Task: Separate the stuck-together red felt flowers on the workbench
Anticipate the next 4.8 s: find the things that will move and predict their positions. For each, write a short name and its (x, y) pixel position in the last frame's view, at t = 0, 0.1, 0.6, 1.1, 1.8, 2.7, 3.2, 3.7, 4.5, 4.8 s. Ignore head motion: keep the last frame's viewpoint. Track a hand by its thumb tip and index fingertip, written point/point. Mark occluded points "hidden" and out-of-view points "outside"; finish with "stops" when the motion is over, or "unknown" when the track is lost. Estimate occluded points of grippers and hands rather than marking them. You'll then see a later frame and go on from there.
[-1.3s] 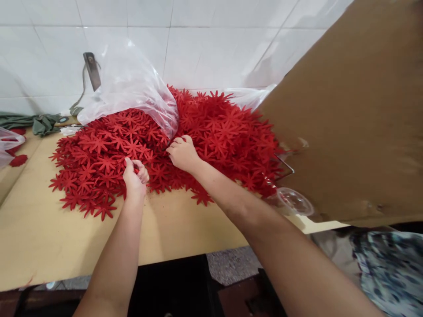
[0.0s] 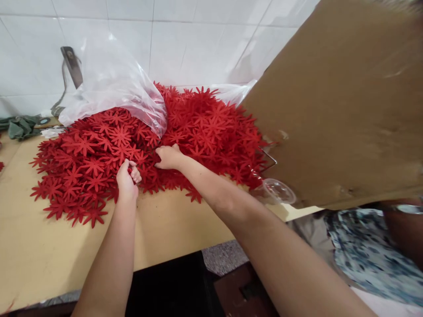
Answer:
small bunch of red felt flowers: (175, 179) (175, 179) (179, 183) (178, 181) (178, 181) (178, 181) (179, 182) (183, 187) (180, 190) (180, 190)
right hand: (156, 165)/(157, 155) (157, 166)/(157, 156) (161, 167)/(161, 157) (163, 147)/(162, 137) (165, 168)/(161, 160) (124, 110)/(127, 114) (166, 184)/(165, 169) (172, 172)/(171, 172) (115, 112)/(118, 109) (165, 178)/(165, 173)

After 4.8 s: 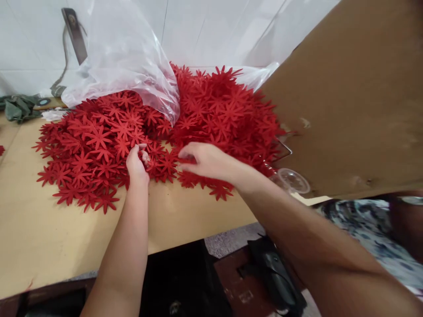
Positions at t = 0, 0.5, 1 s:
small bunch of red felt flowers: (197, 178) (205, 174) (233, 176)
right hand: (179, 164)/(178, 159) (203, 157)/(194, 155) (160, 182)/(154, 151)

